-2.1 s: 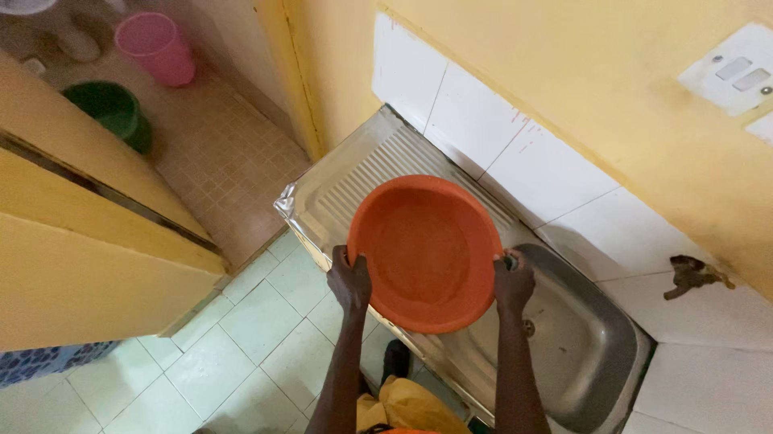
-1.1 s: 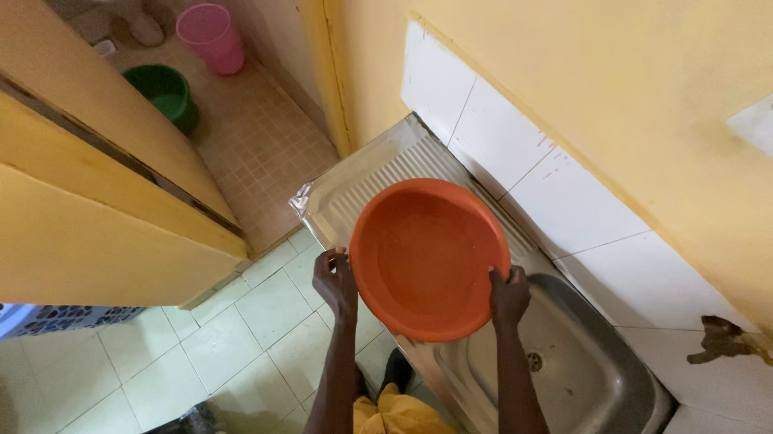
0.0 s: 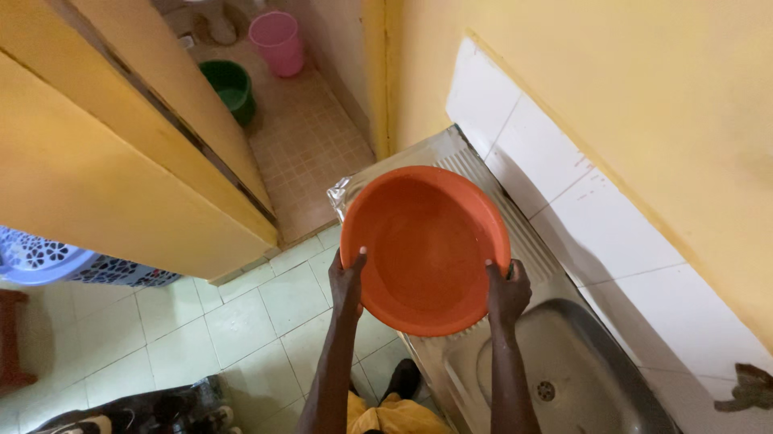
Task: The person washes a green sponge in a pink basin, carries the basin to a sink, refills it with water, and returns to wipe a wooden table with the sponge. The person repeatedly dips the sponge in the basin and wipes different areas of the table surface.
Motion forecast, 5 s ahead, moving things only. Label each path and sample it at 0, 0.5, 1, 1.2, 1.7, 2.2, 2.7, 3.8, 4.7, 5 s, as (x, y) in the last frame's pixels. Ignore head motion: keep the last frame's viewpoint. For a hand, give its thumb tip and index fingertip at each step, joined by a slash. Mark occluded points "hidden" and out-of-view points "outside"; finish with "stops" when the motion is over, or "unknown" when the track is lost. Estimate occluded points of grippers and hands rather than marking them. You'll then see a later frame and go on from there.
orange-pink plastic basin: (425, 251) (324, 246) (198, 272) (150, 283) (22, 297) outside outside outside outside outside
green sponge: hidden hidden (283, 223) (178, 234) (9, 284) outside outside outside outside outside
left hand: (363, 252)/(356, 240) (259, 279)/(251, 255) (136, 327)/(128, 303) (95, 347)/(82, 330) outside outside outside outside outside outside
right hand: (489, 261)/(499, 267) (395, 237)/(402, 248) (269, 218)/(275, 208) (166, 231)/(174, 215) (7, 290)/outside outside outside outside outside outside

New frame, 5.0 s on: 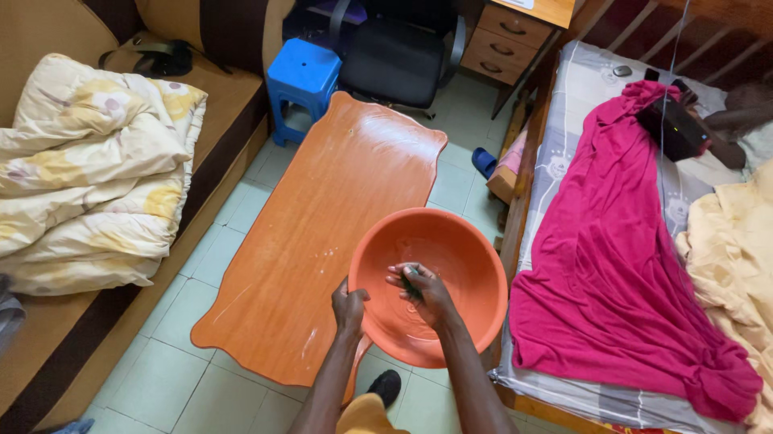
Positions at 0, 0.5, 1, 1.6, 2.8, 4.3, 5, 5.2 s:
orange-pink plastic basin: (428, 287) (448, 225) (425, 175) (397, 161) (361, 207) (340, 224) stops
green sponge: (411, 282) (436, 207) (405, 168) (416, 106) (432, 122) (403, 138) (428, 133) (425, 119)
left hand: (364, 296)/(366, 279) (391, 241)/(389, 229) (377, 195)/(372, 181) (365, 183)/(359, 181) (337, 212)/(330, 213) (388, 159)/(387, 152) (377, 168)/(374, 164) (379, 154)/(376, 149)
right hand: (411, 269)/(402, 266) (437, 197)/(430, 199) (400, 171)/(404, 169) (415, 99)/(413, 102) (438, 125)/(434, 120) (407, 142)/(405, 138) (429, 130)/(430, 132) (423, 122)/(425, 118)

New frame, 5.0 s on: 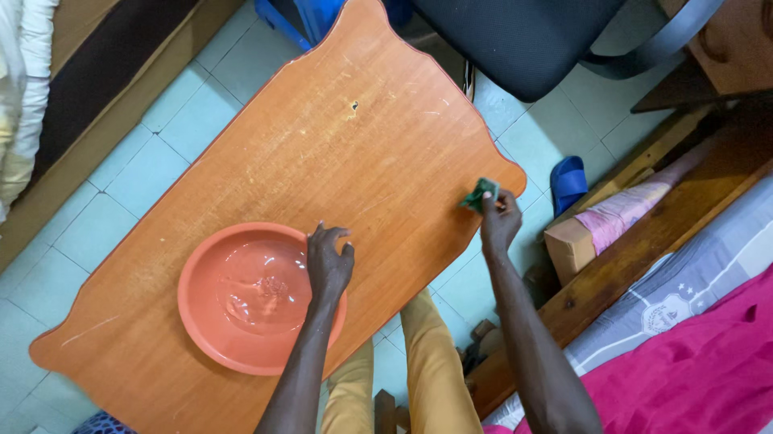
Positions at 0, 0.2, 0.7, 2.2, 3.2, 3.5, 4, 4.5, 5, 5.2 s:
green sponge: (481, 195) (493, 160) (398, 165) hidden (347, 124) (337, 168) (414, 51) (313, 126) (381, 29) (363, 5)
left hand: (348, 245)/(347, 234) (362, 222)/(361, 210) (378, 170)/(379, 160) (353, 161)/(355, 152) (333, 157)/(334, 149) (327, 156)/(329, 149) (337, 151)/(339, 143) (315, 142)/(317, 133) (316, 135)/(315, 127) (308, 136)/(308, 129)
right hand: (486, 194)/(487, 192) (486, 164)/(496, 157) (403, 181)/(402, 173) (351, 192)/(350, 181) (349, 128)/(351, 135) (345, 176)/(339, 159) (412, 65)/(418, 45) (318, 132)/(323, 133) (380, 46)/(383, 24) (364, 23)/outside

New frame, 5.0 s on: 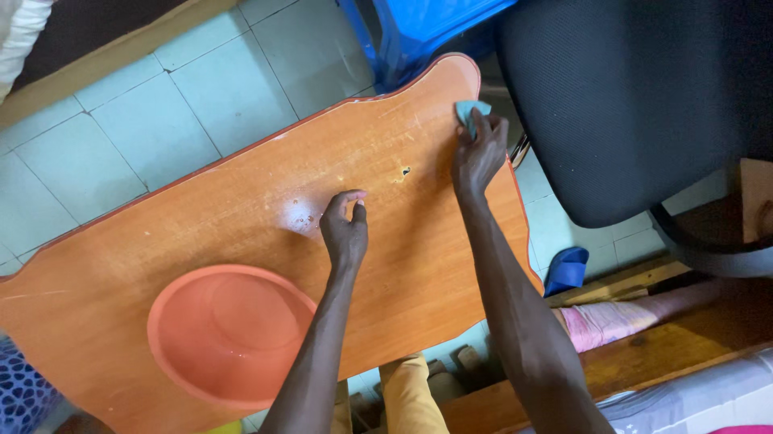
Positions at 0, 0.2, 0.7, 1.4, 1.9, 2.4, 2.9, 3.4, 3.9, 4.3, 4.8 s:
green sponge: (471, 113) (464, 82) (312, 145) (366, 95) (358, 112) (350, 130) (211, 170) (270, 166) (290, 230) (353, 181) (311, 262)
left hand: (358, 203)/(361, 194) (349, 200)/(352, 193) (315, 206)/(318, 197) (286, 213)/(288, 204) (241, 216)/(243, 207) (220, 235)/(221, 227) (176, 253)/(176, 242) (161, 265)/(161, 256) (231, 246)/(233, 238) (267, 250)/(269, 242) (276, 254)/(278, 245)
right hand: (462, 129)/(476, 109) (456, 99)/(469, 76) (332, 163)/(316, 143) (375, 103)/(365, 89) (262, 227)/(251, 222) (356, 143)/(358, 118) (230, 176)/(214, 159) (292, 172)/(267, 161) (307, 240)/(291, 228) (365, 193)/(356, 178) (326, 268)/(309, 252)

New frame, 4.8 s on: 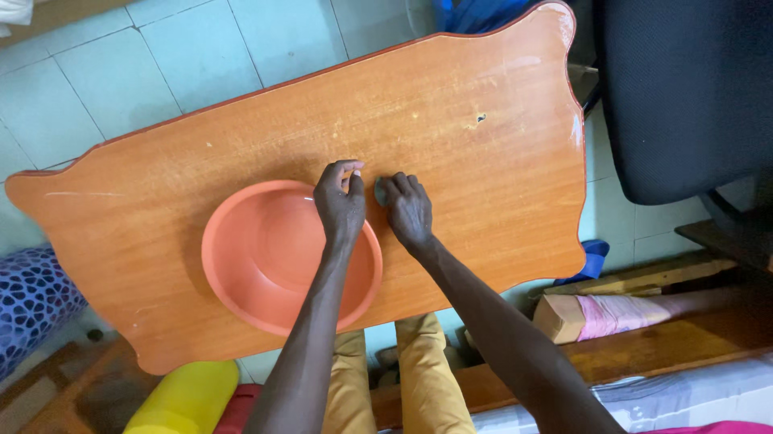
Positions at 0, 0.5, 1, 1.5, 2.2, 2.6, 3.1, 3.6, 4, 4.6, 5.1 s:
orange-pink plastic basin: (291, 257) (291, 257) (291, 257) (291, 257) (294, 255) (252, 232) (202, 213) stops
green sponge: (382, 190) (392, 167) (391, 167) (435, 124) (447, 133) (379, 184) (390, 212) (427, 201) (360, 230) (333, 210) (391, 159)
left hand: (357, 172)/(361, 163) (356, 173)/(360, 165) (353, 174)/(357, 166) (351, 180)/(357, 172) (375, 216)/(334, 199) (347, 229)/(319, 203) (307, 239)/(283, 223) (350, 242)/(350, 231) (339, 236)/(337, 222) (315, 251)/(313, 237) (279, 243)/(281, 234)
right hand: (394, 199)/(382, 180) (396, 176)/(404, 136) (395, 177)/(399, 149) (440, 134)/(438, 117) (458, 146)/(450, 133) (391, 198)/(383, 184) (394, 215)/(396, 208) (429, 206)/(430, 213) (372, 241)/(364, 231) (347, 228)/(335, 218) (395, 173)/(396, 158)

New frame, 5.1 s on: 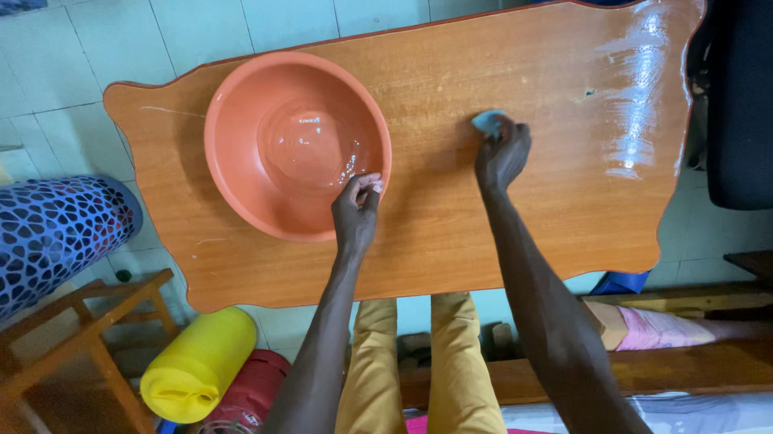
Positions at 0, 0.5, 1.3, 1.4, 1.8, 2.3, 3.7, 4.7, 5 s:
green sponge: (488, 122) (409, 172) (474, 211) (438, 233) (493, 228) (505, 233) (648, 245) (657, 185) (623, 168)
left hand: (376, 185)/(377, 176) (353, 185)/(358, 175) (405, 229)/(410, 224) (412, 232)/(417, 226) (428, 234)/(434, 230) (442, 237)/(444, 228) (500, 239)/(504, 235) (515, 211)/(519, 209) (506, 207)/(511, 204)
right hand: (489, 136)/(494, 120) (416, 188)/(403, 172) (477, 224)/(482, 208) (442, 245)/(444, 229) (498, 235)/(499, 243) (513, 236)/(505, 247) (637, 250)/(654, 244) (648, 190)/(673, 187) (620, 186)/(632, 161)

